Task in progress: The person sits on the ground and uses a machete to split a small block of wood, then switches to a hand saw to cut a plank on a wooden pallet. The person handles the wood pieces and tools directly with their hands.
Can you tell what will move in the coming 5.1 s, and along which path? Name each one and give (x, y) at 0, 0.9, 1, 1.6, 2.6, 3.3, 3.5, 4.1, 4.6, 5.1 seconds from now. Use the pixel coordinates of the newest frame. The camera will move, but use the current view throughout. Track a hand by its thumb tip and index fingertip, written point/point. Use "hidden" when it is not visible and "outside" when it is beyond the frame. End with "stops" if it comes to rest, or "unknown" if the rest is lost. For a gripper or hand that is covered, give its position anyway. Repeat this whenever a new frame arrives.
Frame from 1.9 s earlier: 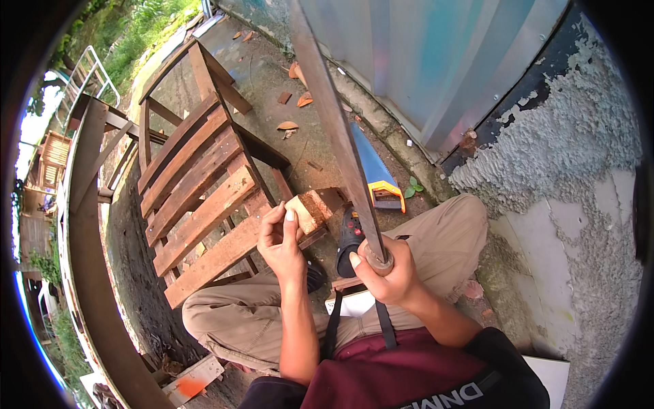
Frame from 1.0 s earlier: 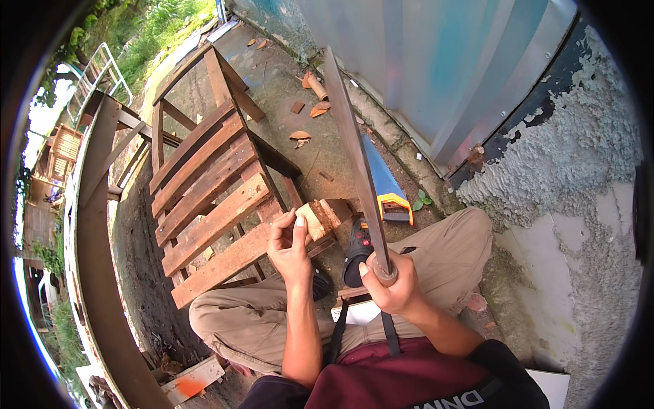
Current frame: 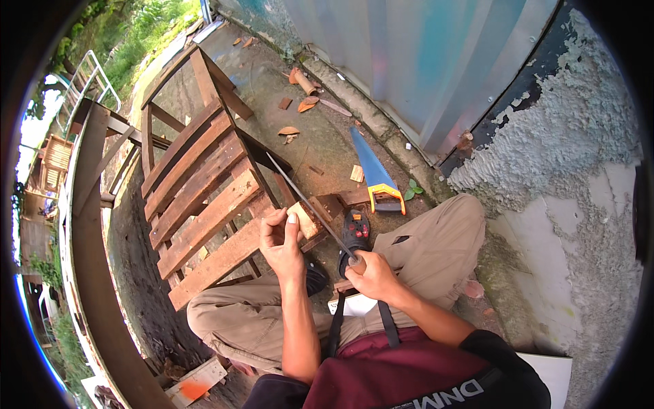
machete: (312, 208) (314, 216) (306, 205) (302, 160) (321, 205) (316, 204) (346, 181) (323, 224) (324, 215) (325, 211)
notched wooden post: (315, 214) (319, 221) (319, 221) (319, 217) (320, 221) (320, 227) stops
left hand: (291, 217)/(286, 214) (292, 218)/(287, 213) (292, 219)/(287, 214) (293, 223)/(286, 216) (298, 227)/(293, 223) (296, 232)/(290, 227) (298, 230)/(290, 221) (299, 231)/(294, 226) stops
right hand: (348, 268)/(354, 266) (350, 273)/(354, 263) (346, 276)/(350, 269) (353, 277)/(359, 274) (356, 278)/(363, 275) (355, 281)/(363, 280) (358, 281)/(364, 278) (352, 284)/(359, 281) stops

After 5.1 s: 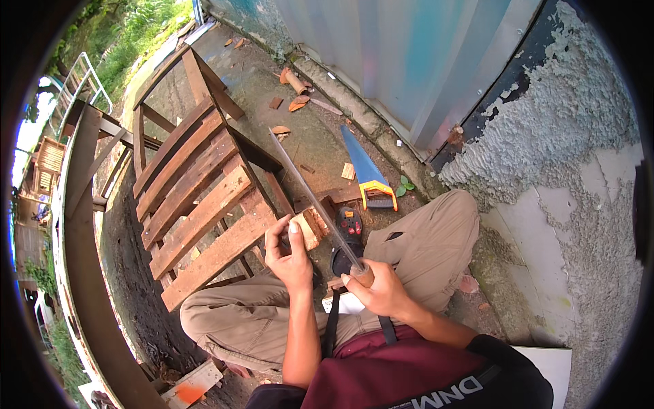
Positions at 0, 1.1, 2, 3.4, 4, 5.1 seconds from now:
machete: (317, 204) (324, 193) (311, 178) (308, 219) (312, 223) (291, 256)
notched wooden post: (315, 222) (310, 213) (306, 205) (311, 221) (314, 222) (300, 184)
left hand: (292, 227)/(289, 220) (284, 213)/(281, 212) (279, 205)/(277, 205) (277, 225)/(277, 226) (284, 225)/(283, 226) (329, 198)/(307, 182)
right hand: (344, 280)/(353, 280) (341, 272)/(347, 272) (347, 270)/(354, 266) (343, 276)/(348, 273) (351, 280)/(357, 268) (380, 235)/(376, 217)

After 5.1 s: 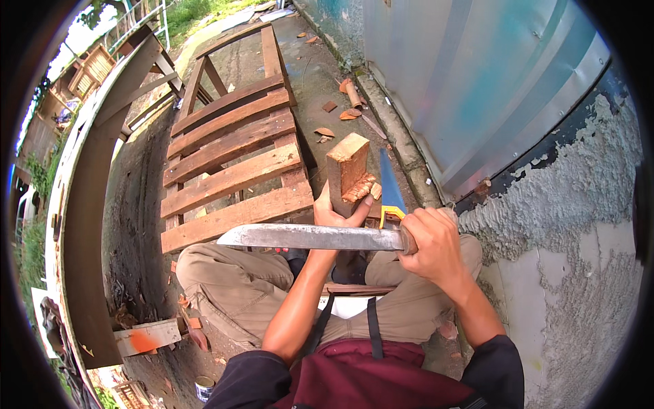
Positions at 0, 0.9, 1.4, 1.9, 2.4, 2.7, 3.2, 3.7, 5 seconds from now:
machete: (319, 237) (298, 259) (294, 247) (298, 259) (350, 218) (362, 193) (297, 238) (358, 213) (383, 137)
notched wooden post: (348, 178) (338, 211) (328, 209) (341, 217) (313, 205) (294, 212) (317, 206) (304, 208) (333, 203)
left hand: (369, 199)/(355, 179) (344, 237)/(337, 217) (339, 236)/(335, 216) (346, 247)/(340, 219) (326, 241)/(322, 220) (306, 222)/(305, 201) (329, 231)/(324, 211) (315, 240)/(315, 219) (354, 222)/(336, 195)
right hand: (402, 244)/(406, 226) (374, 235)/(375, 224) (372, 234)/(377, 221) (368, 231)/(371, 221) (412, 204)/(416, 199) (383, 231)/(390, 231) (373, 227)/(375, 213) (408, 203)/(414, 197) (342, 217)/(350, 212)

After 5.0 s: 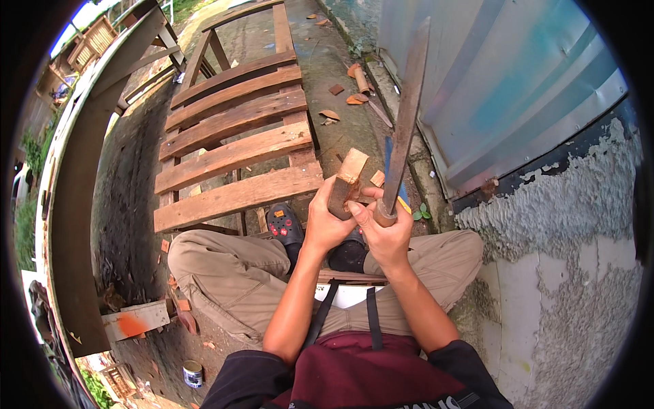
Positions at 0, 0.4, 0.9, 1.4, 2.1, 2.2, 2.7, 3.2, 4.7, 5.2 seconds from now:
machete: (406, 123) (395, 131) (470, 159) (453, 120) (388, 122) (400, 131) (389, 130) (382, 128) (414, 124) (401, 137)
notched wooden post: (345, 186) (353, 185) (365, 187) (388, 165) (371, 161) (370, 157) (375, 158) (376, 161) (391, 160) (395, 156)
left hand: (364, 208)/(347, 178) (369, 211)/(351, 177) (359, 188)/(368, 155) (381, 122)/(389, 150) (379, 181)/(362, 145) (380, 177)/(360, 142) (381, 179)/(363, 143) (383, 180)/(366, 143) (394, 183)/(378, 145) (393, 182)/(379, 147)
right hand: (356, 202)/(364, 197) (363, 203)/(367, 202) (411, 203)/(411, 202) (394, 177)/(402, 160) (377, 175)/(387, 168) (382, 188)/(391, 187) (371, 192)/(379, 198) (368, 193)/(375, 197) (388, 195)/(393, 201) (393, 194)/(399, 200)

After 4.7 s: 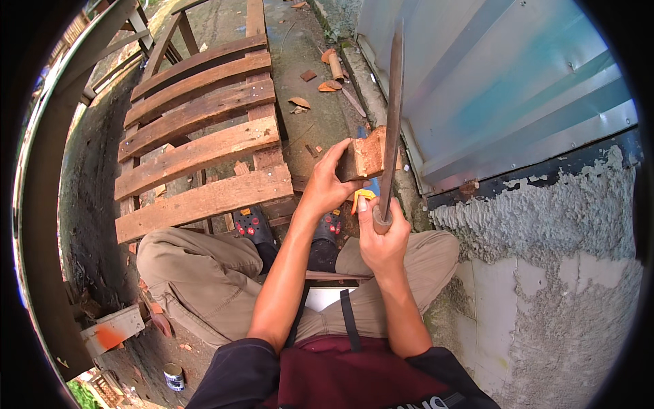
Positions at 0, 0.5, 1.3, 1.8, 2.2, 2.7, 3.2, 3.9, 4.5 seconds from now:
machete: (393, 123) (377, 135) (433, 128) (379, 102) (375, 128) (332, 160) (326, 166) (335, 161) (317, 201)
notched wooden post: (365, 158) (369, 153) (362, 150) (357, 163) (342, 152) (322, 185) (312, 205) (309, 215) (313, 213)
left hand: (367, 183)/(350, 141) (366, 182)/(351, 143) (366, 175)/(345, 143) (357, 160)/(351, 126) (338, 138)/(322, 130) (317, 186)/(302, 169) (302, 211)/(293, 196) (295, 223)/(286, 210) (298, 228)/(287, 216)
right hand: (361, 202)/(366, 207) (367, 198)/(372, 204) (391, 185)/(396, 186) (364, 166)/(372, 149) (351, 188)/(356, 183) (327, 227)/(330, 223) (329, 261)/(335, 242) (333, 269)/(334, 256) (339, 273)/(340, 267)

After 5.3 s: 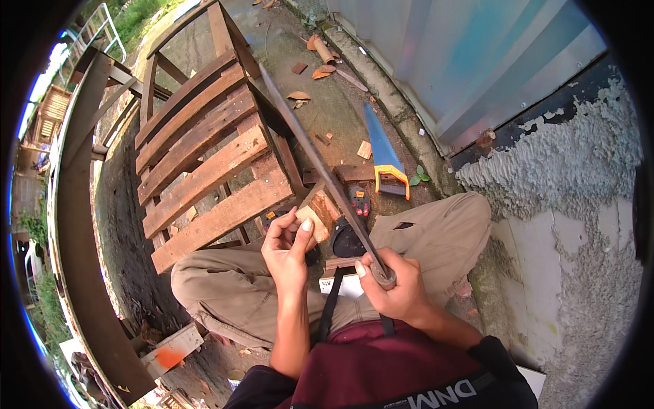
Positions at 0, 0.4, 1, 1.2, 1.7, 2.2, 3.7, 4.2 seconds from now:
machete: (325, 174) (330, 171) (333, 208) (340, 193) (324, 206) (357, 186) (299, 227) (318, 228)
left hand: (307, 221)/(297, 210) (305, 224)/(295, 212) (296, 219)/(287, 209) (303, 218)/(293, 207) (309, 233)/(300, 223) (314, 236)/(304, 225) (303, 240)/(294, 234) (308, 239)/(301, 241)
right hand: (360, 269)/(366, 263) (358, 265)/(363, 259) (365, 270)/(371, 268) (359, 268)/(366, 267) (362, 265)/(368, 263) (366, 269)/(374, 268) (358, 284)/(362, 276) (360, 275)/(366, 270)

